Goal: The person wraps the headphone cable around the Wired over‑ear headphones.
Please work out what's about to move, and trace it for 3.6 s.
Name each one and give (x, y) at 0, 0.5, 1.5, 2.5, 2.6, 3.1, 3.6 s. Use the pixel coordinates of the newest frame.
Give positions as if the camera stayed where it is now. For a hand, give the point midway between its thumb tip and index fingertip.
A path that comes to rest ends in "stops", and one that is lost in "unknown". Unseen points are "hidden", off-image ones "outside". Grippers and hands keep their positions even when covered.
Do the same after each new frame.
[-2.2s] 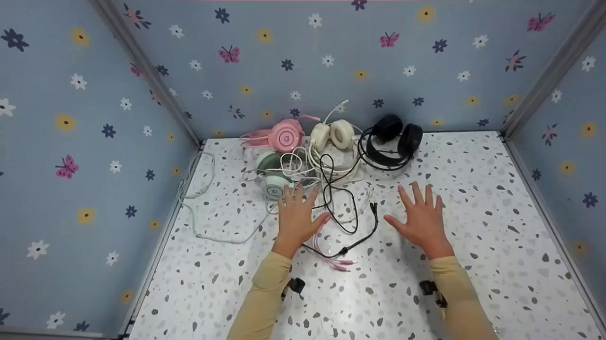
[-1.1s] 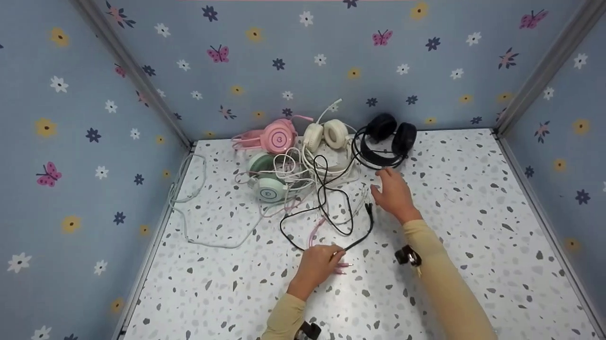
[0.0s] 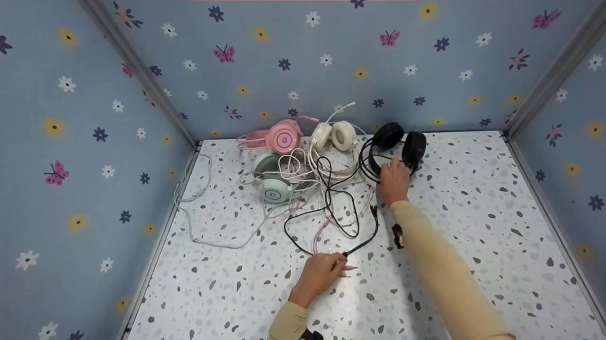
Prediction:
black over-ear headphones: (395, 149) (395, 154) (406, 187) (415, 179) (413, 177) (412, 175) (405, 182)
left hand: (339, 257) (339, 259) (341, 260) (352, 222) (358, 220) (360, 233) (356, 242)
right hand: (377, 172) (379, 171) (416, 160) (455, 163) (455, 164) (452, 171) (444, 177)

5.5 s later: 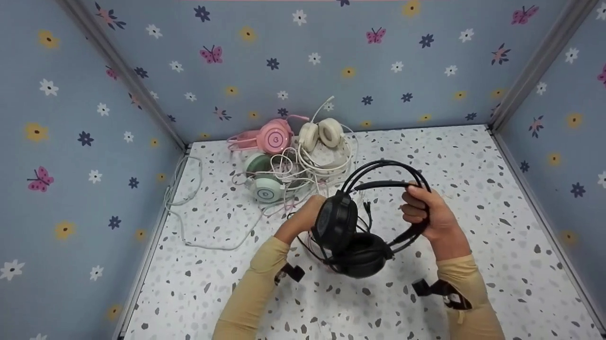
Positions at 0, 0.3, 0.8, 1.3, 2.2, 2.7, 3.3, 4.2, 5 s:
black over-ear headphones: (367, 222) (368, 225) (381, 215) (379, 189) (382, 183) (377, 215) (376, 225) (388, 204) (381, 186)
left hand: (328, 209) (318, 203) (307, 180) (350, 213) (359, 241) (329, 212) (317, 185) (319, 192) (372, 236)
right hand: (406, 189) (401, 192) (405, 188) (416, 178) (431, 176) (423, 186) (413, 194) (414, 186) (421, 182)

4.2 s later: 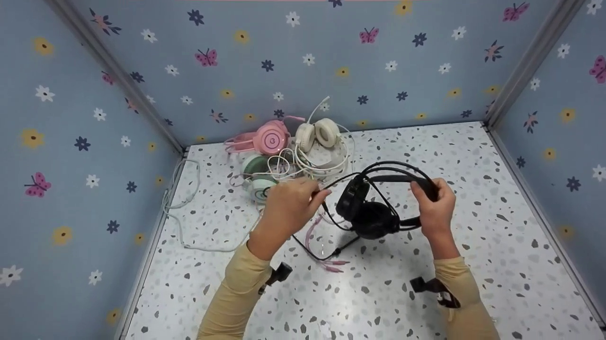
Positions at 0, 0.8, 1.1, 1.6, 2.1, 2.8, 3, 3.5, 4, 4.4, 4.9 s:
black over-ear headphones: (383, 202) (377, 184) (370, 191) (370, 190) (375, 189) (363, 198) (365, 202) (376, 203) (384, 203) (376, 231) (369, 239)
left hand: (315, 191) (369, 234) (368, 236) (357, 229) (350, 215) (332, 222) (338, 227) (341, 237) (336, 237) (320, 209) (318, 198)
right hand: (410, 183) (416, 180) (410, 189) (397, 194) (396, 208) (391, 202) (400, 204) (418, 200) (426, 196) (413, 200) (396, 211)

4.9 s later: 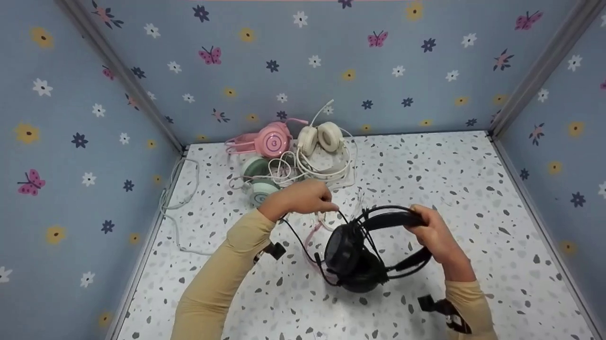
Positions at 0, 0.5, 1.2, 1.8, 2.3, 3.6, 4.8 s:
black over-ear headphones: (372, 250) (392, 217) (387, 213) (383, 226) (377, 244) (370, 241) (381, 221)
left hand: (321, 205) (348, 208) (359, 266) (349, 261) (333, 235) (323, 206) (347, 241)
right hand: (401, 222) (421, 206) (435, 210) (429, 210) (418, 218) (398, 218) (423, 224)

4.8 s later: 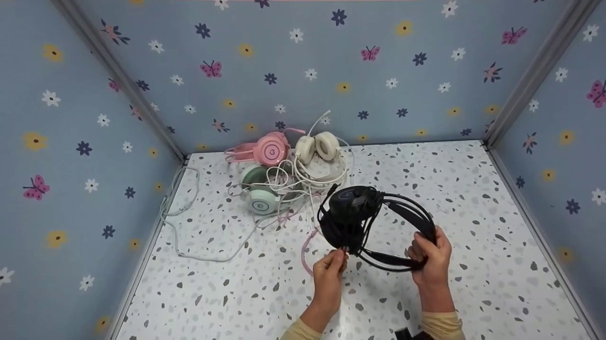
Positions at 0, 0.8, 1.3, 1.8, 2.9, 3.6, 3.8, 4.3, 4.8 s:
black over-ear headphones: (372, 227) (360, 232) (361, 231) (373, 227) (434, 159) (402, 153) (396, 156) (397, 162) (402, 158)
left hand: (340, 247) (326, 241) (325, 240) (333, 234) (317, 255) (314, 259) (315, 260) stops
right hand: (412, 230) (398, 244) (396, 247) (408, 239) (441, 165) (390, 162) (379, 175) (383, 180) (385, 176)

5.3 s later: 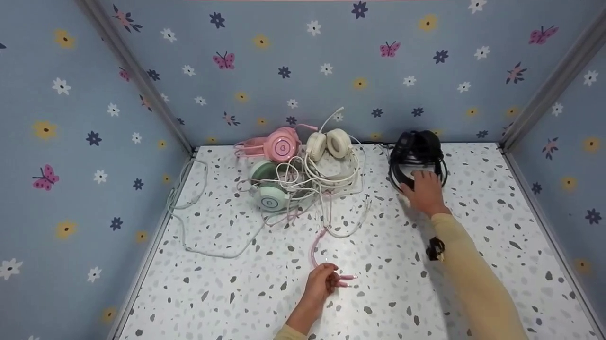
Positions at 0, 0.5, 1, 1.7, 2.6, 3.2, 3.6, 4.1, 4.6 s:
cream white over-ear headphones: (330, 156) (330, 156) (330, 156) (330, 156) (332, 157) (345, 171) (358, 180) (366, 198) (374, 220)
left hand: (330, 261) (327, 266) (339, 271) (314, 242) (281, 194) (283, 202) (286, 213) (307, 236) (315, 247)
right hand: (399, 173) (387, 188) (383, 219) (341, 193) (335, 182) (348, 187) (367, 184) (391, 184) (390, 196)

